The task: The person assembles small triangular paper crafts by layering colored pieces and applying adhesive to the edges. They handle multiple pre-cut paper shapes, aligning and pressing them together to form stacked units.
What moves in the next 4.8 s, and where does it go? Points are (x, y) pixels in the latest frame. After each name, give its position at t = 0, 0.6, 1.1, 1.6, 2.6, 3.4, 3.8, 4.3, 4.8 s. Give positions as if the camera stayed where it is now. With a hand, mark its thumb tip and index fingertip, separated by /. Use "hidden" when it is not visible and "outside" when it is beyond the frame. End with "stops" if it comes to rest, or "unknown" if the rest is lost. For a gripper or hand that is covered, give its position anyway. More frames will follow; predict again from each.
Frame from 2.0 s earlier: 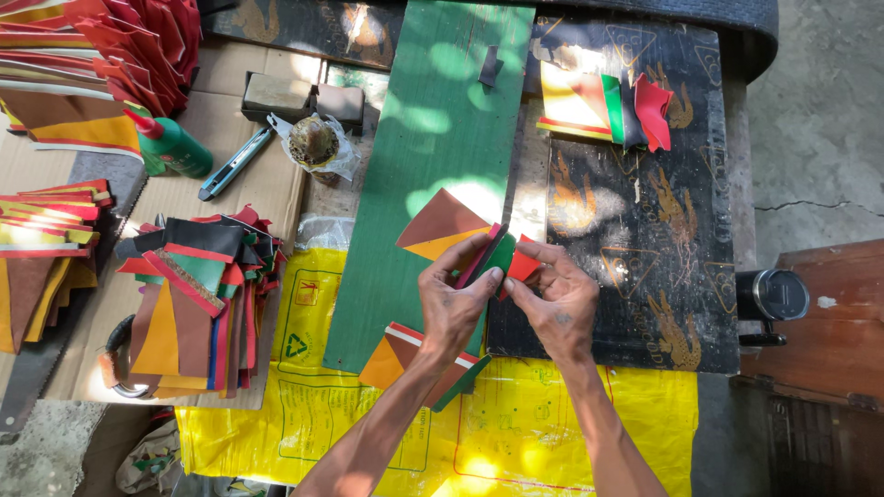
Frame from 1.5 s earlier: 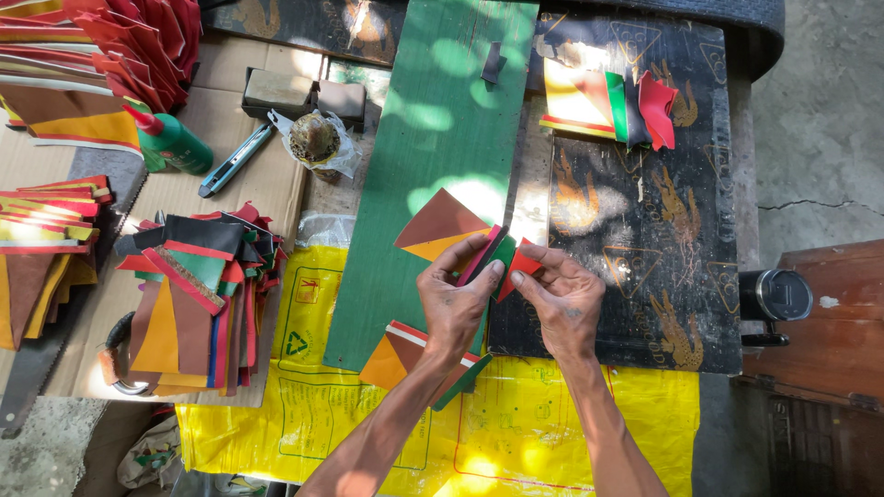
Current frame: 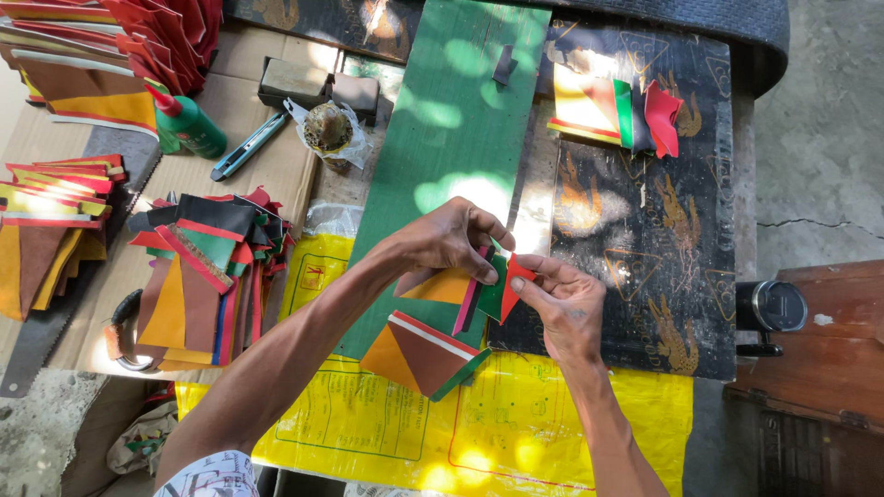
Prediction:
brown, yellow and green patchwork panel: (453, 286) (452, 286) (451, 286) (449, 288) (449, 290) (449, 293) (516, 259) (511, 272) (506, 278)
red triangular piece: (514, 286) (508, 285) (507, 283) (505, 286) (507, 291) (503, 296) (524, 206) (514, 214) (509, 220)
left hand: (489, 284)/(509, 250) (485, 285)/(505, 253) (482, 284)/(498, 252) (483, 283)/(499, 254) (497, 267)/(504, 245) (490, 275)/(494, 252) (495, 234)/(484, 198) (477, 205)/(492, 221) (490, 227)/(489, 237)
right hand: (516, 283)/(521, 260) (510, 282)/(514, 260) (504, 281)/(509, 261) (504, 278)/(512, 258) (514, 274)/(517, 256) (505, 282)/(509, 260) (550, 244)/(547, 218) (520, 264)/(520, 239) (513, 267)/(512, 247)

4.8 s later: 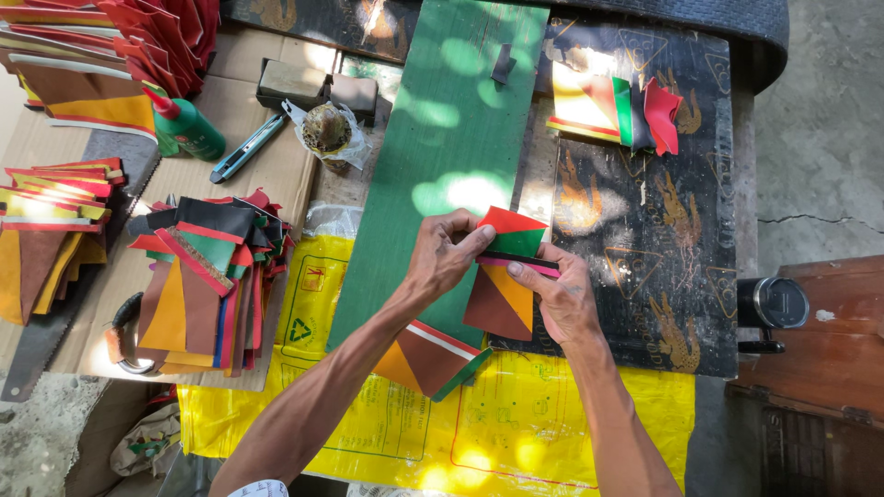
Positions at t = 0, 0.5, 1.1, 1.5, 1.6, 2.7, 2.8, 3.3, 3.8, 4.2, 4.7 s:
brown, yellow and green patchwork panel: (506, 279) (520, 262) (436, 166) (422, 143) (421, 141) (424, 154) (425, 160) (427, 178) (426, 183) stops
red triangular piece: (508, 221) (545, 210) (492, 170) (474, 136) (474, 134) (475, 146) (479, 151) (482, 167) (482, 171) stops
small black strip: (503, 64) (503, 64) (503, 64) (503, 64) (513, 54) (514, 132) (505, 148) (499, 169) (500, 172) stops
left hand: (489, 228)/(488, 238) (465, 228)/(468, 207) (460, 173)/(461, 162) (450, 160)/(453, 160) (449, 165)/(448, 155) (453, 177)/(454, 171) (457, 184)/(459, 175) (460, 201)/(470, 188) (462, 207)/(469, 194) (466, 207)/(468, 191) (476, 208)/(470, 202)
right hand: (512, 269)/(511, 248) (545, 248)/(548, 233) (488, 186)/(478, 183) (526, 69)/(529, 65) (511, 69)/(514, 61) (521, 153)/(526, 129) (507, 181)/(515, 147) (500, 201)/(510, 162) (500, 203)/(510, 164) stops

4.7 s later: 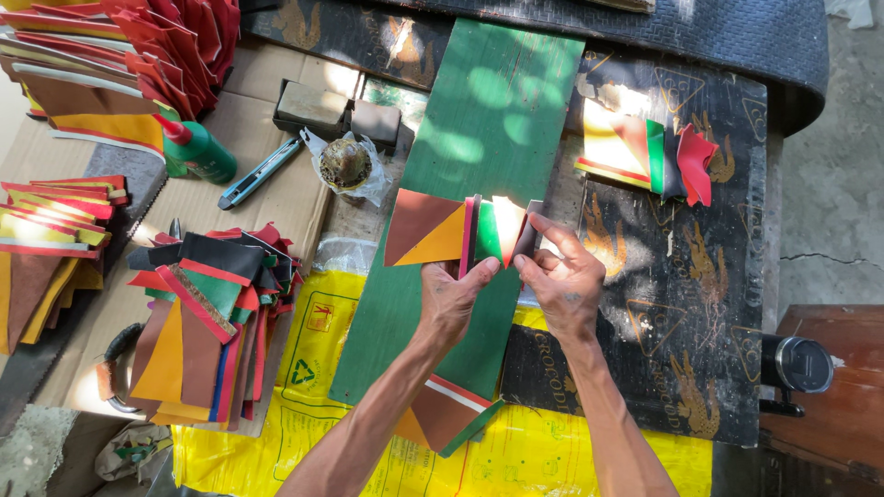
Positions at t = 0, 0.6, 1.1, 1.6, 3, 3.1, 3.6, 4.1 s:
brown, yellow and green patchwork panel: (447, 231) (447, 234) (449, 239) (462, 293) (452, 330) (452, 332) (452, 335) (448, 328)
red triangular piece: (507, 224) (505, 225) (503, 226) (518, 270) (504, 281) (504, 282) (508, 282) (501, 288)
small black strip: (529, 231) (526, 233) (528, 234) (546, 277) (533, 296) stops
left hand: (496, 260)/(489, 250) (500, 259)/(493, 259) (500, 264)/(490, 243) (458, 292)/(456, 250) (506, 322)/(516, 273) (509, 323)/(517, 272) (510, 325)/(514, 275) (502, 321)/(520, 279)
right hand: (518, 261)/(534, 218) (514, 263)/(532, 218) (513, 265)/(534, 222) (532, 306)/(545, 252) (527, 319)/(539, 269) (527, 319)/(541, 270) (526, 321)/(539, 272) (524, 321)/(535, 275)

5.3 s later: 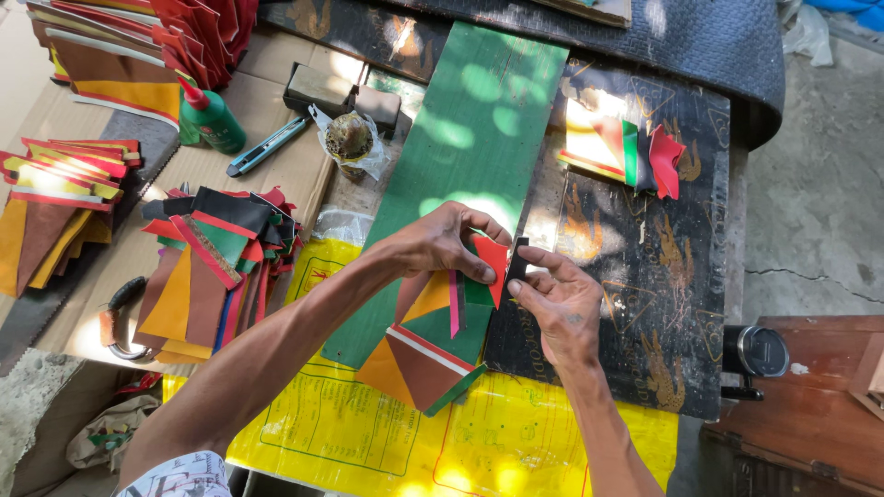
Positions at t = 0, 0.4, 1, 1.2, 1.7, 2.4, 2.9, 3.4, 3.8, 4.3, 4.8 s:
red triangular piece: (493, 260) (492, 258) (490, 264) (490, 263) (490, 266) (489, 274) (490, 277) (490, 287) (487, 289) (484, 292) (489, 285)
small black strip: (517, 265) (513, 266) (509, 273) (509, 274) (508, 277) (507, 278) (507, 282) stops

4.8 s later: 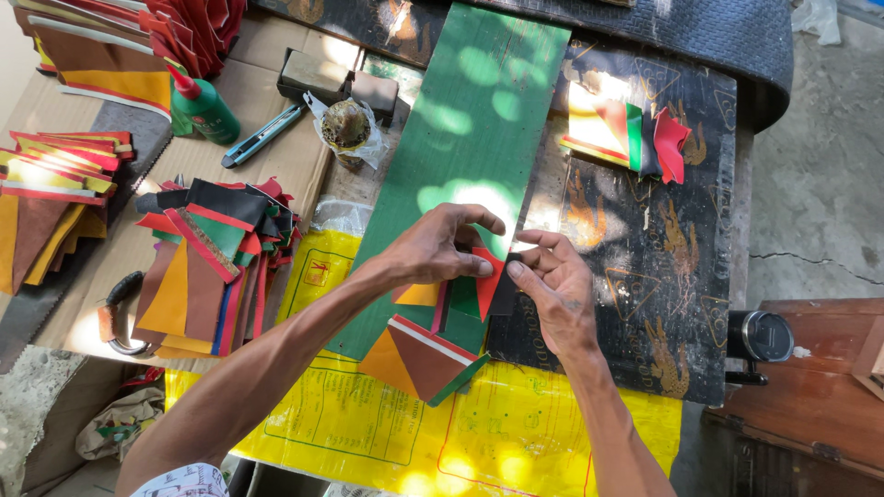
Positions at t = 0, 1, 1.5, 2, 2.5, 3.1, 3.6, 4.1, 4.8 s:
red triangular piece: (488, 280) (494, 278) (496, 275) (495, 272) (491, 266) (488, 266) (489, 260) (486, 251) (483, 247)
small black strip: (507, 283) (515, 279) (516, 270) (516, 268) (514, 266) (510, 265) (513, 260) (512, 253) (507, 241)
right hand: (512, 268)/(521, 238) (516, 268)/(527, 223) (513, 273)/(526, 224) (516, 276)/(532, 225) (511, 277)/(531, 225) (507, 280)/(520, 230) (522, 274)/(527, 240) (512, 271)/(517, 281) (509, 264)/(509, 267)

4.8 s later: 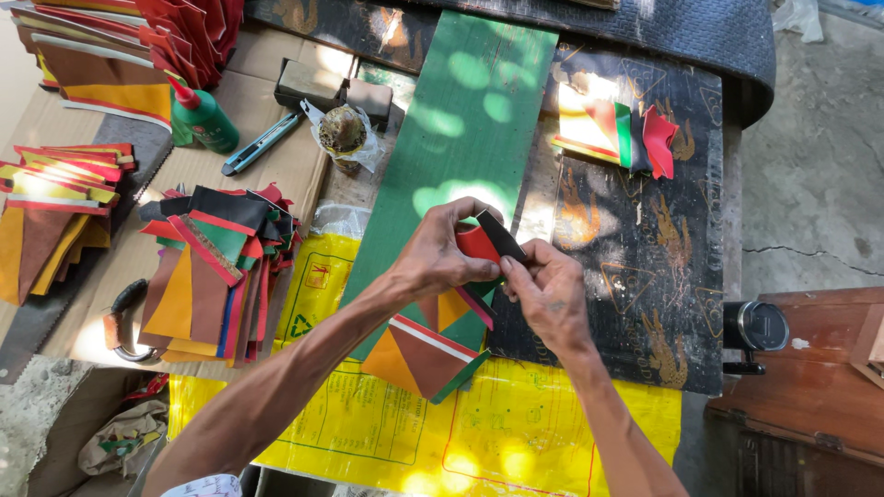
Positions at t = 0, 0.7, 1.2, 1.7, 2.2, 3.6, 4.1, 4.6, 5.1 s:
brown, yellow and green patchwork panel: (454, 298) (472, 253) (455, 246) (455, 246) (455, 246) (459, 253) (358, 220) (223, 274) (223, 274)
red triangular piece: (478, 246) (473, 215) (454, 201) (454, 201) (454, 201) (456, 212) (366, 154) (222, 220) (222, 220)
small black strip: (501, 239) (482, 193) (465, 188) (465, 188) (465, 188) (467, 200) (388, 138) (237, 200) hidden
left hand: (499, 269)/(499, 226) (469, 195)/(470, 219) (417, 212)/(398, 177) (419, 224)/(423, 194) (457, 177)/(451, 164) (443, 259)/(435, 248) (301, 259)/(312, 245) (171, 272)/(120, 241) (594, 191)/(606, 156)
right hand: (504, 261)/(505, 265) (498, 205)/(496, 213) (517, 214)/(510, 192) (466, 240)/(466, 197) (473, 232)/(486, 193) (481, 313)/(485, 287) (501, 310)/(507, 281) (501, 310)/(503, 281) (691, 193)/(705, 172)

